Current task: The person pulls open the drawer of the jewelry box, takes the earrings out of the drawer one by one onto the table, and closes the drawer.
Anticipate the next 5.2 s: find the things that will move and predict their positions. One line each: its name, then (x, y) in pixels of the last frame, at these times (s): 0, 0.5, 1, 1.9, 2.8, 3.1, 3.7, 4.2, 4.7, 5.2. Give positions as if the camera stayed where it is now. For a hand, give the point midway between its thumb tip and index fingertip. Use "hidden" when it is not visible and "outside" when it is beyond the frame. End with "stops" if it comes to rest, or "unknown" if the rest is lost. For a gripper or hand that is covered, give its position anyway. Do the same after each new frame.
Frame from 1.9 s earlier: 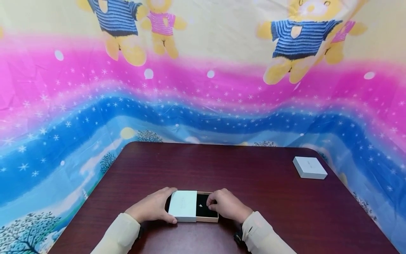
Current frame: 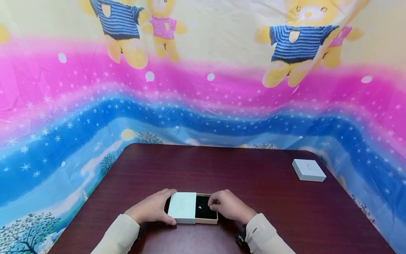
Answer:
small silver earring: (209, 206) (212, 205) (217, 204) (223, 203) (226, 201) stops
right hand: (211, 208) (214, 207) (220, 206) (225, 204) (228, 202) stops

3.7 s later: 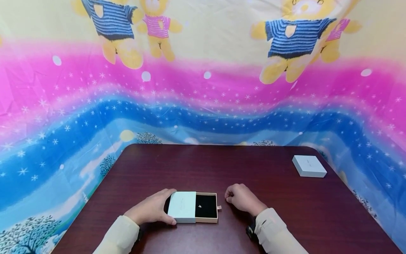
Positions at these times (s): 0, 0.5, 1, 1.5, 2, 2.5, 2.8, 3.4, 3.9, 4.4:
right hand: (229, 200) (228, 201) (227, 201) (227, 200) (228, 197) (226, 196) (223, 196) (217, 197) (211, 198) (206, 200)

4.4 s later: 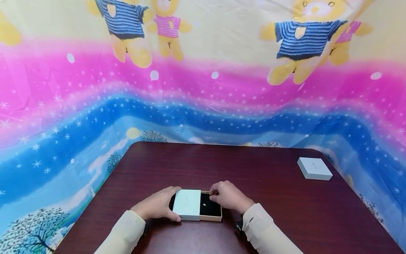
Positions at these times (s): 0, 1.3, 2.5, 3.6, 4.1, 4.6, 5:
right hand: (212, 198) (203, 203) (205, 207) stops

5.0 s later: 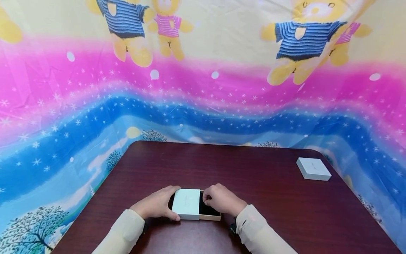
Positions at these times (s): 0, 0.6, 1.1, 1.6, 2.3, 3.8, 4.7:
small silver star earring: (206, 202) (209, 202) (212, 201) (216, 200) (221, 201) (228, 206) (232, 207)
right hand: (207, 204) (210, 204) (213, 203) (218, 202) (223, 203) (230, 205) (234, 207)

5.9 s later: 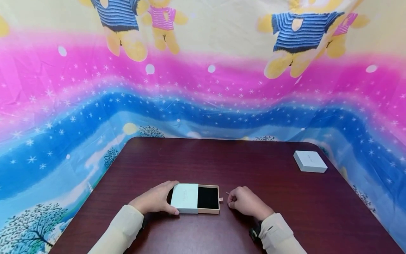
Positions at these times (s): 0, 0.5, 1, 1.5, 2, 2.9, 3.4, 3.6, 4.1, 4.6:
right hand: (231, 206) (232, 205) (232, 201) (227, 197) (222, 200) stops

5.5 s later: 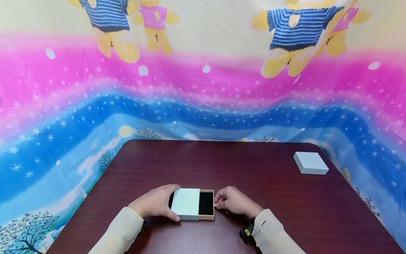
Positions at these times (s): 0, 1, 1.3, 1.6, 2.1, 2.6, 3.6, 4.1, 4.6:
pale mint jewelry box sleeve: (185, 203) (187, 203) (188, 204) (189, 203) (190, 203) (191, 203) (193, 204) stops

